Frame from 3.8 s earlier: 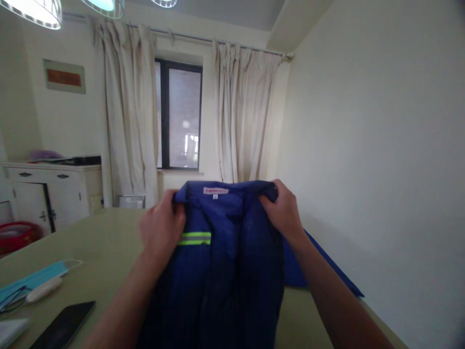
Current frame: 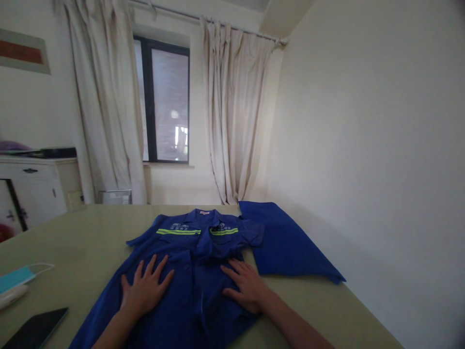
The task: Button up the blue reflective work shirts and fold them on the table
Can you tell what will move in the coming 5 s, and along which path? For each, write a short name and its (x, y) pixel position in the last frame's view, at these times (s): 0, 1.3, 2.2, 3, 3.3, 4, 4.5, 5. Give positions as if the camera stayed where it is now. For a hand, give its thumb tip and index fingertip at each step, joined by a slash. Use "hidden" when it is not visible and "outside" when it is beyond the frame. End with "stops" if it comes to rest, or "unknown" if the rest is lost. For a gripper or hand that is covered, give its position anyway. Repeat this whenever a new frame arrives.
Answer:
blue reflective work shirt: (189, 276) (192, 266) (192, 268) (190, 263) stops
left hand: (170, 273)/(167, 256) (197, 249)/(193, 236) (190, 294)/(188, 294) (183, 309)/(193, 307) (187, 309)/(190, 314) (187, 288)/(190, 290) (187, 293)/(190, 293) (189, 297)/(196, 298)
right hand: (223, 295)/(221, 267) (204, 243)/(208, 232) (201, 296)/(202, 301) (197, 305)/(189, 295) (209, 289)/(202, 270) (206, 272)/(207, 274) (199, 282)/(203, 280) (196, 294)/(196, 282)

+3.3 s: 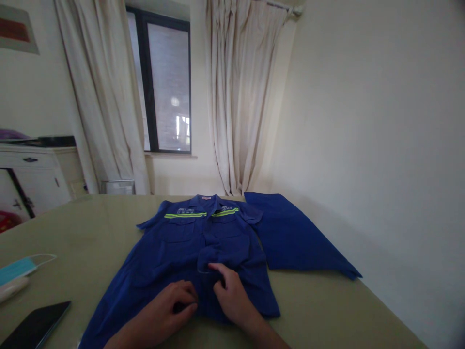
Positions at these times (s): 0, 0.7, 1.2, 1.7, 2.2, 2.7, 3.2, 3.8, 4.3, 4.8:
left hand: (195, 304)/(198, 309) (195, 283)/(198, 285) (194, 289)/(198, 288) (196, 293)/(205, 294) (199, 292)/(203, 294) (202, 302)/(205, 296) (207, 292)/(206, 291) (215, 277)/(218, 275) (207, 273)/(213, 264) (207, 276)/(210, 275)
right hand: (217, 283)/(209, 263) (214, 267)/(214, 268) (207, 277)/(211, 274) (204, 290)/(204, 277) (208, 293)/(202, 284) (208, 289)/(201, 282) (210, 284)/(204, 279) (221, 273)/(215, 267) (218, 274)/(206, 266) (218, 276)/(206, 272)

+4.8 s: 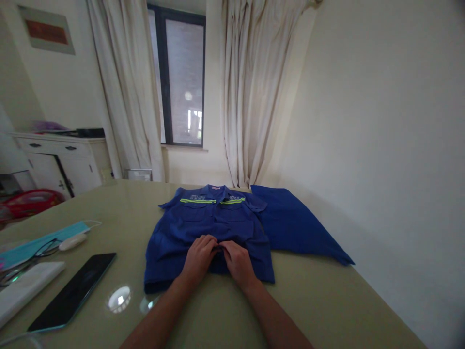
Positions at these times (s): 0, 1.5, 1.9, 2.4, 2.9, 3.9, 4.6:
left hand: (216, 248)/(219, 248) (217, 263)/(215, 259) (215, 267)/(211, 265) (214, 261)/(213, 260) (216, 270)/(214, 273) (213, 259)/(219, 254) (214, 255)/(219, 256)
right hand: (225, 249)/(216, 245) (221, 267)/(212, 261) (218, 271)/(207, 267) (215, 263)/(209, 263) (217, 268)/(212, 266) (228, 256)/(224, 242) (223, 256)/(220, 244)

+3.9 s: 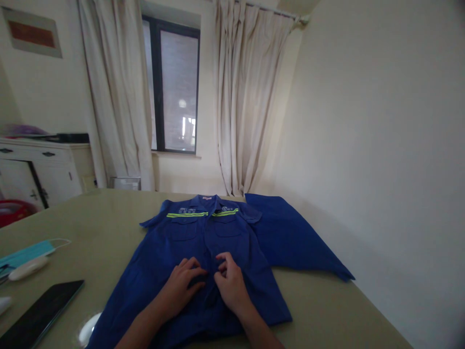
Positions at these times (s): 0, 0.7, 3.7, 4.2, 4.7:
blue reflective work shirt: (200, 259) (202, 259) (198, 266) stops
black smartphone: (44, 312) (44, 312) hidden (73, 270) (74, 271)
right hand: (219, 276)/(215, 260) (214, 277)/(210, 263) (212, 277)/(206, 270) stops

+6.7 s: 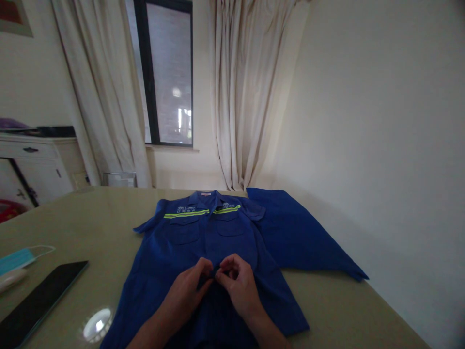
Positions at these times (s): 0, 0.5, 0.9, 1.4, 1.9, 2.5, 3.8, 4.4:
blue reflective work shirt: (203, 259) (204, 260) (203, 263) (206, 268) (204, 264) (201, 270) (198, 275) (200, 276)
left hand: (210, 279)/(212, 274) (199, 260)/(202, 260) (198, 284)/(203, 262) (207, 260)/(210, 259) (207, 261)/(211, 266) (201, 258)/(202, 263) (203, 267)/(206, 271) (209, 263)/(208, 266)
right hand: (216, 275)/(220, 268) (203, 283)/(202, 275) (213, 277)/(217, 263) (226, 263)/(223, 264) (217, 273)/(213, 274) (209, 265)/(213, 269) (211, 263)/(208, 267) (216, 273)/(208, 271)

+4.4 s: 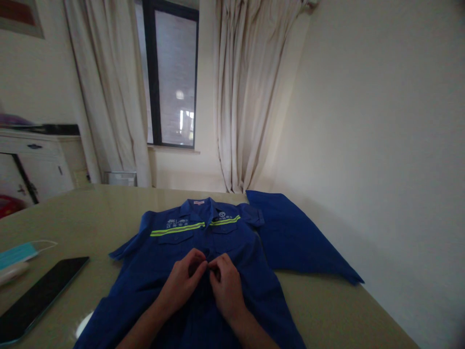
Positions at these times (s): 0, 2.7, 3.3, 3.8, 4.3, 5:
blue reflective work shirt: (198, 274) (200, 273) (213, 269) (212, 269) (212, 270) (212, 272)
left hand: (208, 262)/(207, 264) (197, 275)/(197, 255) (212, 256)/(217, 246) (205, 253)/(210, 252) (208, 245)/(211, 247) (212, 250)/(215, 253)

